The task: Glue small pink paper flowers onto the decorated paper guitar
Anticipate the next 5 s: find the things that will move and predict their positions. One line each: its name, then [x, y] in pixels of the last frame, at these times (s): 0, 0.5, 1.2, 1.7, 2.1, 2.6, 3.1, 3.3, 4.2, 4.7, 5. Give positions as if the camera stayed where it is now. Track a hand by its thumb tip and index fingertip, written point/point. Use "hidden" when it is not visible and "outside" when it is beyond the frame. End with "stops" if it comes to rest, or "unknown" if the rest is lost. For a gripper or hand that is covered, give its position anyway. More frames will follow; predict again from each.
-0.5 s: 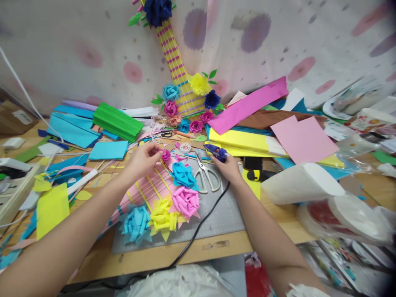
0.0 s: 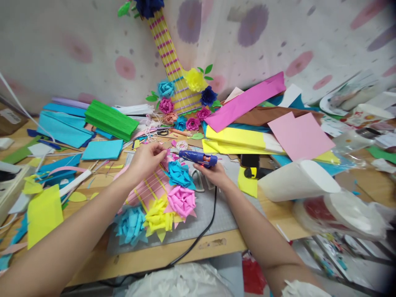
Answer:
blue hot glue gun: [197, 158] [196, 158] [197, 157] [197, 157] [214, 153] stops
small magenta paper flower: [166, 155] [170, 155] [171, 155] [171, 155] [168, 155] [170, 150] [172, 146] [174, 146] [162, 155] stops
right hand: [192, 165]/[191, 161] [190, 166]/[189, 163] [191, 165]/[190, 161] [192, 164]/[191, 160] [207, 156]/[210, 154] [218, 148]/[227, 137] [175, 154]/[174, 148] [175, 154]/[173, 152] [169, 152]/[171, 153] stops

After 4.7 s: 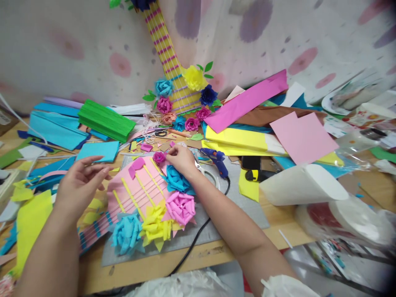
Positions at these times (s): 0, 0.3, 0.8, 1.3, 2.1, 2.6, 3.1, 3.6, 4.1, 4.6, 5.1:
magenta paper petal piece: [137, 165] [137, 165] [137, 165] [137, 165] [137, 165] [137, 165] [137, 165] [137, 165] [131, 166] [138, 157] [153, 154]
left hand: [115, 170]/[104, 159] [114, 170]/[104, 159] [112, 172]/[102, 161] [111, 172]/[100, 163] [107, 173]/[99, 165] [106, 173]/[99, 164] [122, 175]/[118, 171] [129, 172]/[134, 169] [127, 164]/[124, 162] [142, 162]/[137, 160] [157, 162]/[154, 150]
right hand: [166, 157]/[167, 157] [165, 157]/[167, 157] [170, 160]/[167, 154] [167, 160]/[162, 151] [165, 162]/[162, 151] [164, 162]/[161, 152] [185, 160]/[184, 156] [191, 165]/[190, 168] [185, 159]/[183, 159] [145, 160]/[146, 150] [155, 156]/[153, 149]

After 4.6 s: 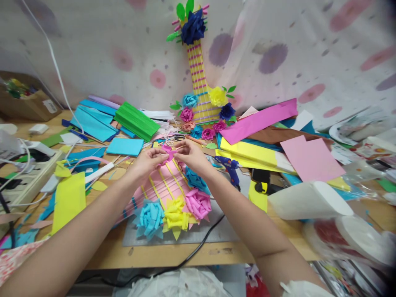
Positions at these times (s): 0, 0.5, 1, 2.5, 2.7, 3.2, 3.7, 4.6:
magenta paper petal piece: [168, 153] [179, 152] [173, 146] [168, 150] [163, 154] [160, 160] stops
left hand: [174, 156]/[167, 155] [185, 158]/[181, 149] [180, 146]/[176, 143] [173, 149]/[167, 146] [167, 151]/[161, 149] [161, 155]/[156, 158] [162, 163]/[157, 162] [162, 164]/[158, 162]
right hand: [173, 156]/[175, 148] [182, 154]/[181, 148] [187, 141]/[188, 136] [168, 150]/[172, 145] [164, 151]/[166, 147] [168, 158]/[162, 155] [163, 158]/[160, 157] [164, 160]/[160, 156]

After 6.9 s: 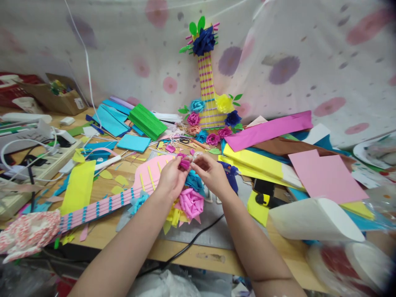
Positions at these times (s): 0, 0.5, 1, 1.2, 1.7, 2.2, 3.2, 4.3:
left hand: [181, 157]/[184, 156] [183, 158]/[185, 155] [182, 154]/[184, 154] [179, 153]/[184, 154] [191, 159]/[189, 157] [194, 162]/[188, 161] [190, 156]/[187, 158] [194, 159]/[195, 155]
right hand: [191, 166]/[192, 166] [189, 169]/[189, 163] [189, 171]/[188, 162] [185, 171]/[187, 163] [190, 163]/[194, 164] [188, 164]/[192, 165] [190, 164]/[192, 165] [192, 165]/[192, 165]

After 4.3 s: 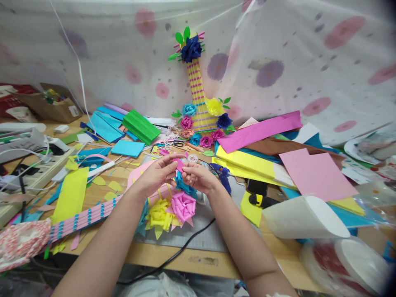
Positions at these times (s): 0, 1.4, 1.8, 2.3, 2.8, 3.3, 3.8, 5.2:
white-handled scissors: hidden [205, 184] [205, 182] [209, 174] [194, 160] [185, 170] [186, 169] [191, 170]
magenta paper petal piece: [180, 164] [164, 156] [161, 155] [158, 154] [160, 150] [171, 152] stops
left hand: [182, 163]/[184, 159] [169, 155]/[164, 158] [165, 157]/[161, 159] [161, 155]/[159, 157] [165, 150]/[163, 151] [174, 154]/[172, 153] [176, 155]/[171, 156] [177, 157]/[174, 155]
right hand: [182, 169]/[183, 168] [199, 177]/[203, 176] [205, 187]/[210, 181] [212, 184]/[216, 177] [190, 169]/[195, 162] [177, 183]/[185, 170] [179, 179]/[188, 172] [183, 177]/[194, 175]

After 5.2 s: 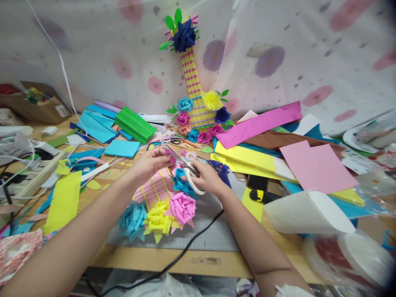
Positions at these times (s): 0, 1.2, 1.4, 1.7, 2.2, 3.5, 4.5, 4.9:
white-handled scissors: [189, 169] [214, 175] [215, 164] [219, 163] [222, 160] [207, 173] stops
magenta paper petal piece: [168, 153] [198, 161] [201, 166] [203, 167] [205, 164] [197, 158] [196, 161] [195, 162]
left hand: [173, 157]/[170, 155] [204, 165]/[196, 163] [207, 171]/[201, 169] [208, 174]/[202, 173] [214, 169]/[207, 167] [205, 157]/[198, 160] [202, 162]/[196, 162] [201, 163]/[194, 163]
right hand: [181, 178]/[192, 175] [206, 182]/[212, 180] [203, 175]/[210, 171] [202, 173]/[211, 166] [204, 169]/[213, 165] [198, 183]/[204, 180] [201, 183]/[207, 183] [201, 182]/[208, 182]

